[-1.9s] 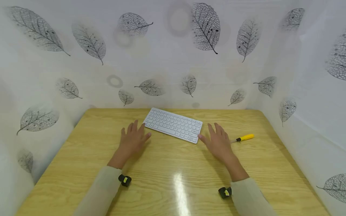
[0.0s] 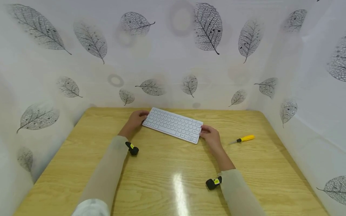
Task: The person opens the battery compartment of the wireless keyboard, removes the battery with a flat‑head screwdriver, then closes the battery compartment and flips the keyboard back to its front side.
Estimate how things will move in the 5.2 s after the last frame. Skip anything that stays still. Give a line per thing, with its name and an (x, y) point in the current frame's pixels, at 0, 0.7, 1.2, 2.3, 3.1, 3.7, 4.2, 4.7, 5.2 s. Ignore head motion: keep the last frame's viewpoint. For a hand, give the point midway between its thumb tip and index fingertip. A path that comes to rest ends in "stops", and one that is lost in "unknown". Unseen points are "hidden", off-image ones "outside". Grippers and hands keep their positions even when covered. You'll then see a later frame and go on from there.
white wireless keyboard: (172, 125) (173, 125) (173, 125) (173, 129) (173, 132) (175, 136) (176, 139) (177, 143) (178, 147)
left hand: (147, 115) (148, 114) (148, 115) (146, 121) (145, 127) (145, 133) (145, 137) (146, 141) (146, 144)
right hand: (200, 130) (199, 131) (200, 131) (201, 131) (202, 131) (204, 134) (205, 137) (207, 140) (209, 144)

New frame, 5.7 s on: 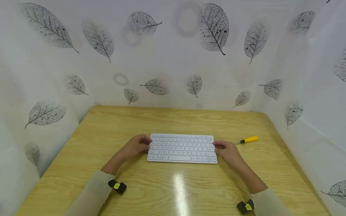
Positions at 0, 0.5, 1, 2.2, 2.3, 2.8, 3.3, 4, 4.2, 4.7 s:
white wireless keyboard: (182, 148) (183, 148) (182, 148) (183, 147) (182, 147) (183, 146) (183, 144) (185, 142) (185, 141) (183, 136)
left hand: (151, 145) (151, 145) (150, 142) (150, 134) (151, 134) (151, 132) (153, 129) (157, 123) (158, 121) (163, 116)
right hand: (214, 146) (214, 147) (214, 146) (214, 146) (214, 146) (214, 147) (214, 146) (210, 143) (204, 141) (178, 140)

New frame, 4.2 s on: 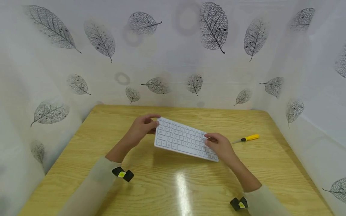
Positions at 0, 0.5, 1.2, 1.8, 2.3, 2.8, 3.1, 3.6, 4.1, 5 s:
white wireless keyboard: (186, 139) (183, 134) (179, 132) (181, 133) (186, 132) (189, 132) (191, 131) (197, 130) (203, 130) (216, 132)
left hand: (159, 120) (163, 114) (164, 109) (168, 102) (178, 99) (185, 97) (190, 97) (198, 98) (200, 106) (210, 128)
right hand: (204, 139) (178, 137) (164, 126) (167, 121) (176, 117) (183, 116) (188, 116) (202, 114) (212, 114) (236, 115)

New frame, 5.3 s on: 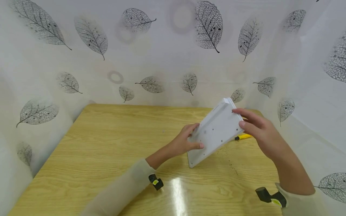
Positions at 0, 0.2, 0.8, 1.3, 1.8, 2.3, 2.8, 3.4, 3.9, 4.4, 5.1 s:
white wireless keyboard: (215, 133) (218, 134) (224, 136) (226, 139) (215, 141) (202, 144) (192, 144) (182, 145) stops
small white battery cover: hidden hidden (237, 114) (239, 118) (231, 123) (220, 128) (211, 131) (202, 133) stops
left hand: (202, 134) (201, 137) (202, 144) (202, 146) (191, 146) (179, 146) (172, 144) (165, 143) stops
right hand: (237, 117) (241, 118) (253, 124) (256, 129) (243, 134) (228, 140) (219, 144) (209, 145) (209, 145) (209, 146) (209, 139)

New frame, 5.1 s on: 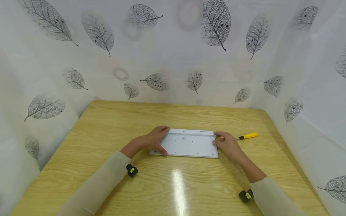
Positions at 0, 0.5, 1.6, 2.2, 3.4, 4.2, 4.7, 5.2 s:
left hand: (169, 140) (169, 140) (177, 131) (197, 131) (204, 134) stops

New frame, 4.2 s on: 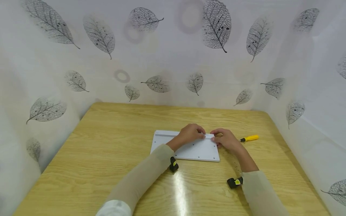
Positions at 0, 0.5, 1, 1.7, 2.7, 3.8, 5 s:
small white battery cover: (207, 136) (207, 135) (207, 136) (207, 136) (207, 135) (206, 132) (177, 123)
left hand: (205, 136) (205, 136) (205, 136) (205, 136) (206, 135) (205, 132) (175, 123)

